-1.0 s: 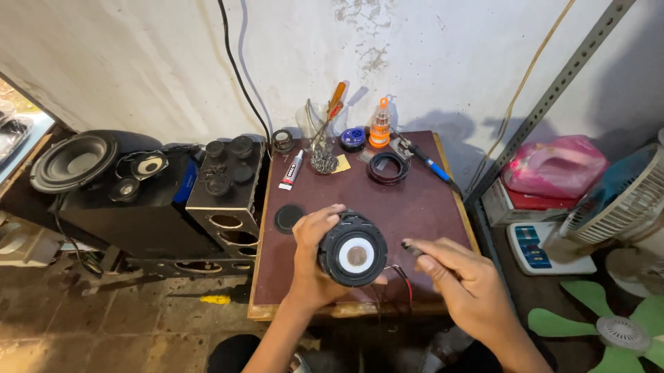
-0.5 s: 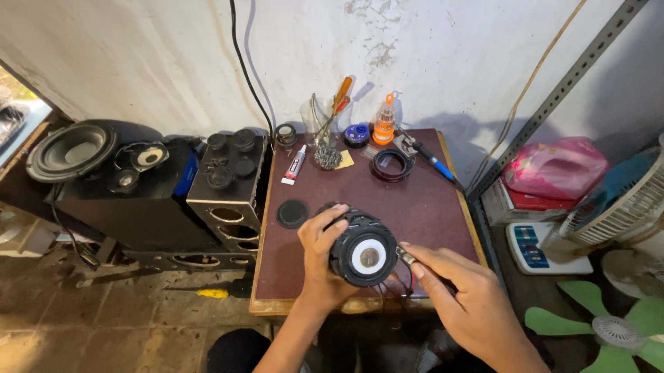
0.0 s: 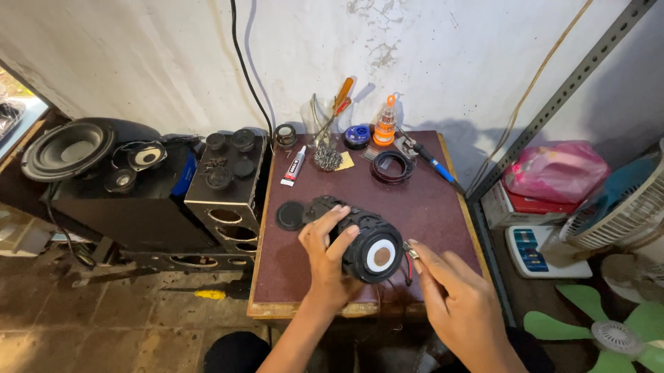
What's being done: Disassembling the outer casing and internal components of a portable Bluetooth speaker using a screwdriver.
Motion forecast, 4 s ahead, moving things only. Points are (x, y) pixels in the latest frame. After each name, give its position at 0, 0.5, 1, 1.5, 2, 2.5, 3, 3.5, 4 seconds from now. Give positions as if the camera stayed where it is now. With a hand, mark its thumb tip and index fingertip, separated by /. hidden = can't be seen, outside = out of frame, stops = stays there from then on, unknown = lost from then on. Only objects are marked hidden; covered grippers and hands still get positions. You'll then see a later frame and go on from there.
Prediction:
black portable speaker body: (351, 233) (351, 232) (351, 235) (355, 235) (355, 234) (355, 231) (358, 229) (387, 222) (389, 217)
black and white passive radiator disc: (381, 256) (380, 258) (381, 262) (388, 267) (388, 269) (392, 283) (442, 271) (461, 229) (405, 202)
small metal screwdriver: (412, 253) (411, 255) (414, 258) (423, 270) (433, 284) (444, 299) hidden hidden hidden
left hand: (376, 255)/(354, 229) (377, 252)/(352, 235) (376, 249)/(354, 237) (375, 253)/(364, 242) (369, 252)/(360, 239) (376, 250)/(365, 239) (379, 248)/(378, 233) (399, 258)/(438, 213) (406, 256)/(399, 208)
right hand: (419, 267)/(410, 240) (416, 264)/(408, 241) (419, 264)/(405, 247) (411, 254)/(449, 273) (418, 267)/(440, 288) (423, 294)/(446, 313) (476, 280)/(484, 288) (486, 240)/(492, 270) (426, 199)/(428, 224)

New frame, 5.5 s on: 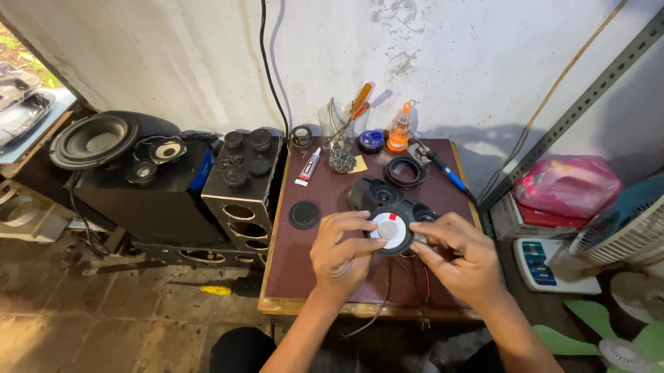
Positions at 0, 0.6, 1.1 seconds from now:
black and white passive radiator disc: (387, 230) (319, 216) (333, 218)
left hand: (376, 231)/(385, 244) (313, 213)/(307, 205) (326, 211)/(322, 200)
right hand: (412, 240)/(410, 226) (471, 239)/(472, 236) (437, 242)/(432, 244)

